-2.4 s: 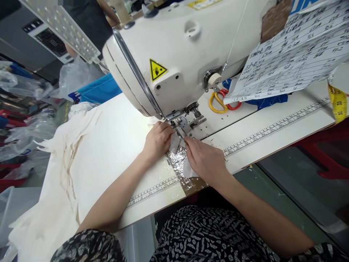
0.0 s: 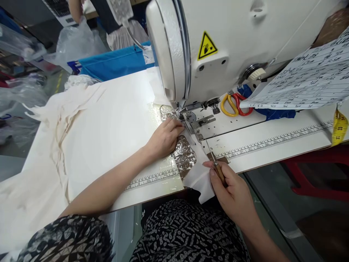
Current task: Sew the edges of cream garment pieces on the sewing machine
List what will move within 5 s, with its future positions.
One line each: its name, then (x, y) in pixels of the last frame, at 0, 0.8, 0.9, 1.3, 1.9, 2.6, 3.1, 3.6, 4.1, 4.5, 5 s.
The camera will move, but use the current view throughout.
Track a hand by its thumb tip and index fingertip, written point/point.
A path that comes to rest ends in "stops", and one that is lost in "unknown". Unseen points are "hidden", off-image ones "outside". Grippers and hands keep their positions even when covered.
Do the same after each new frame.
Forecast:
cream garment piece: (199, 167) (191, 160) (191, 160) (190, 158) (175, 161) (180, 143) (180, 143) (180, 142) (179, 139) (182, 143) (194, 166)
wooden-handled awl: (217, 167) (204, 149) (204, 148) (203, 145) (175, 154) (193, 136) (193, 136) (192, 135) (192, 134) (191, 132) (213, 174)
left hand: (176, 130)/(186, 129) (175, 130)/(184, 127) (176, 131)/(184, 130) (178, 131)/(183, 126) (181, 127)/(181, 128) (180, 122)/(180, 126) (180, 121)/(180, 125) (181, 122)/(180, 125) (174, 123)/(176, 124) (176, 123)/(179, 127) (181, 134)/(185, 131)
right hand: (211, 170)/(203, 166) (200, 153)/(194, 151) (200, 152)/(194, 150) (198, 148)/(193, 146) (182, 161)/(169, 151) (196, 141)/(192, 136) (196, 142)/(191, 136) (195, 141)/(191, 134) (196, 140)/(193, 134) (195, 140)/(192, 134) (217, 178)/(210, 175)

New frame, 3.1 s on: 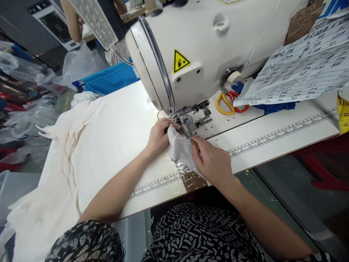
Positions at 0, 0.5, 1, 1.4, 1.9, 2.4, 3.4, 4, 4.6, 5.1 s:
cream garment piece: (179, 147) (179, 146) (178, 143) (181, 147) (194, 168) (196, 166) (191, 154) (184, 146) (183, 140) (170, 126)
wooden-handled awl: (190, 139) (189, 138) (189, 137) (189, 135) (213, 176) (211, 170) (200, 161) (191, 149) (200, 163) (218, 166)
left hand: (177, 126)/(178, 130) (177, 126)/(177, 129) (172, 128)/(174, 129) (174, 128)/(176, 132) (179, 138)/(183, 135) (181, 144)/(187, 131) (185, 151)/(187, 135) (179, 142)/(182, 129) (186, 148)/(186, 135) (185, 148)/(186, 135)
right hand: (194, 144)/(189, 139) (192, 144)/(189, 137) (193, 143)/(191, 137) (193, 142)/(190, 137) (217, 179)/(210, 176) (217, 175)/(210, 169) (206, 164)/(200, 161) (195, 155)/(192, 152) (205, 166)/(198, 163) (220, 171)/(214, 166)

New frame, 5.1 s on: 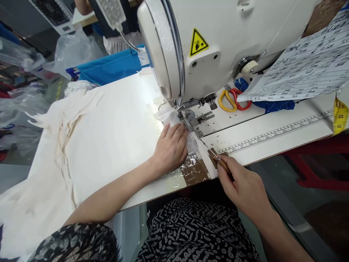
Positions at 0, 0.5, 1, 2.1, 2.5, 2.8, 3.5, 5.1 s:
cream garment piece: (172, 120) (171, 119) (168, 115) (165, 111) (164, 107) (160, 101) (166, 98) (107, 156)
wooden-handled awl: (220, 161) (222, 161) (225, 159) (188, 136) (186, 132) (203, 140) (213, 117) (194, 152)
left hand: (186, 143)/(187, 130) (190, 143)/(189, 132) (189, 143)/(188, 131) (181, 136)/(185, 126) (178, 132)/(182, 123) (166, 120)/(173, 114) (155, 79)/(157, 80) (113, 170)/(124, 159)
right hand: (222, 165)/(215, 161) (222, 165)/(216, 160) (223, 164)/(219, 154) (188, 146)/(186, 141) (188, 145)/(184, 136) (202, 145)/(194, 137) (221, 125)/(216, 121) (119, 171)/(136, 167)

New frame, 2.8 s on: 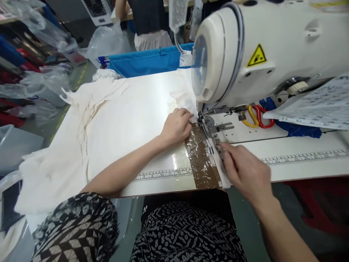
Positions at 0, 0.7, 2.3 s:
cream garment piece: (184, 100) (187, 99) (135, 140)
wooden-handled awl: (220, 147) (232, 127) (226, 153)
left hand: (186, 120)/(193, 116) (181, 79)/(182, 81) (135, 155)/(146, 147)
right hand: (222, 150)/(213, 142) (241, 135)/(236, 131) (145, 156)/(157, 157)

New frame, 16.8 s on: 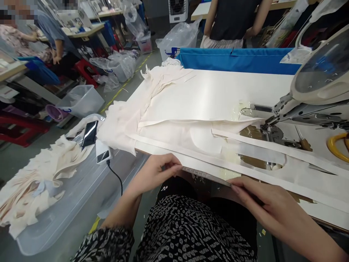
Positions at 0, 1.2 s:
yellow and white tape measure: (204, 175) (198, 151)
left hand: (181, 167)/(180, 173) (182, 143)/(181, 146)
right hand: (235, 189)/(226, 191) (215, 156)/(215, 162)

